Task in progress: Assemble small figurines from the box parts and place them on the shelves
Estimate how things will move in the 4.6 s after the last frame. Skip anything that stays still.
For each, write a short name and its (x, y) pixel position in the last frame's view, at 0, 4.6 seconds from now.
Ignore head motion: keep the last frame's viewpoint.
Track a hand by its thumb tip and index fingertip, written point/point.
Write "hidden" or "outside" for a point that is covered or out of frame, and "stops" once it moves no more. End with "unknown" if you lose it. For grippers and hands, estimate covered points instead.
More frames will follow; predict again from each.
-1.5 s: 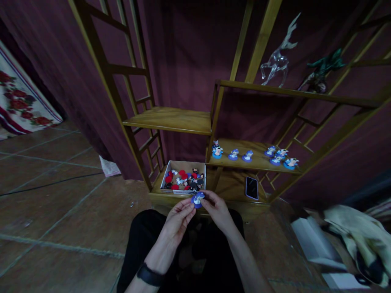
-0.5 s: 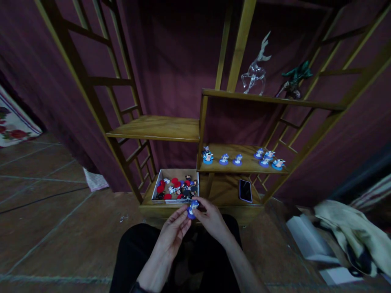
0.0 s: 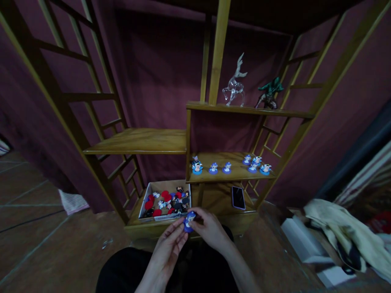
purple and white figurine with round base: (189, 221) (210, 161)
right hand: (191, 224)/(187, 212) (203, 187)/(199, 184)

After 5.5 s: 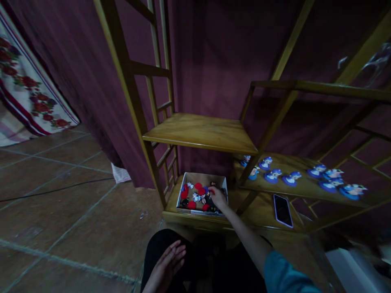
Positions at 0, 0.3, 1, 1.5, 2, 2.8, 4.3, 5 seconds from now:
round purple base: (206, 190) (206, 190) (205, 190) (196, 234) (177, 243) (171, 243) (174, 248) (175, 245)
left hand: (175, 251)/(179, 241) (176, 247)/(181, 240) (175, 247)/(180, 239) (186, 242)/(188, 236) (179, 248)/(177, 242) (168, 249)/(168, 239) (173, 253)/(174, 242) (176, 250)/(175, 242)
right hand: (212, 193)/(208, 190) (206, 190)/(203, 188) (208, 191)/(206, 189) (198, 229)/(199, 229) (210, 208)/(207, 203) (215, 191)/(212, 187) (224, 192)/(220, 189) (217, 201)/(213, 198)

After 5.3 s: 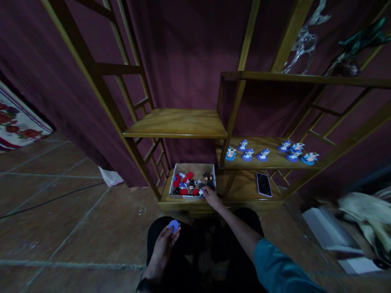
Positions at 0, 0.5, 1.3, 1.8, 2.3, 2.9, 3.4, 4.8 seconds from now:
round purple base: (173, 226) (174, 199) (174, 200) (187, 211) stops
small purple and white figurine body: (201, 191) (204, 193) (207, 192) (204, 203) (196, 205) stops
left hand: (175, 230)/(174, 224) (176, 200)/(176, 198) (176, 202)/(176, 199) (188, 214)/(186, 210) (189, 213)/(189, 208) (188, 213)/(187, 211) (189, 215)/(188, 211) (191, 215)/(190, 211)
right hand: (204, 192)/(200, 190) (208, 193)/(204, 191) (210, 193)/(207, 190) (208, 205)/(207, 201) (198, 207)/(197, 202) (196, 209)/(194, 203) stops

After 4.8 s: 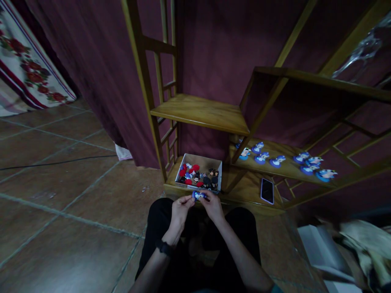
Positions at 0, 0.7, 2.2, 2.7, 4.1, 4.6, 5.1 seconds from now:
round purple base: (195, 195) (194, 195) (191, 204) (189, 206) (178, 218) (173, 214) (176, 212)
small purple and white figurine body: (200, 195) (199, 195) (195, 201) (196, 206) (176, 208) (172, 204) (175, 203)
left hand: (196, 200)/(194, 197) (195, 199)/(193, 197) (189, 207)/(188, 204) (190, 212)/(188, 206) (176, 215)/(174, 214) (170, 212)/(169, 211) (173, 209)/(172, 210)
right hand: (200, 198)/(199, 192) (199, 198)/(198, 191) (196, 205)/(189, 200) (198, 211)/(193, 205) (182, 211)/(181, 211) (176, 207)/(177, 208) (179, 206)/(180, 206)

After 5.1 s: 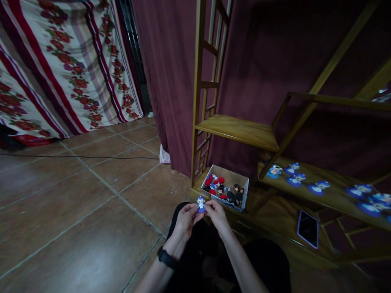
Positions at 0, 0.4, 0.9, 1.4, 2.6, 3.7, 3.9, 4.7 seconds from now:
round purple base: (201, 210) (202, 209) (199, 207) (201, 208) (203, 211) (203, 202) (204, 201) (201, 205)
small purple and white figurine body: (201, 202) (202, 201) (199, 199) (201, 200) (203, 204) (209, 205) (210, 204) (200, 199)
left hand: (199, 207)/(198, 207) (200, 206)/(200, 206) (197, 204)/(197, 204) (199, 204)/(197, 204) (200, 208)/(200, 208) (205, 207)/(203, 201) (206, 207)/(204, 201) (197, 203)/(197, 202)

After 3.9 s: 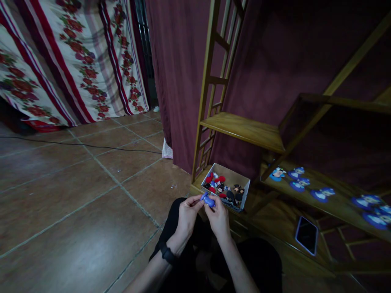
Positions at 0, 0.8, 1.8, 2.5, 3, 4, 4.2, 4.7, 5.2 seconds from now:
round purple base: (204, 197) (200, 201) (202, 199) (204, 197) (203, 201) (201, 203) stops
small purple and white figurine body: (210, 201) (200, 195) (206, 197) (209, 197) (205, 196) (202, 196) stops
left hand: (206, 203)/(204, 197) (197, 198)/(197, 198) (206, 203)/(203, 198) (209, 203)/(206, 197) (202, 199)/(200, 195) (199, 199)/(199, 198) stops

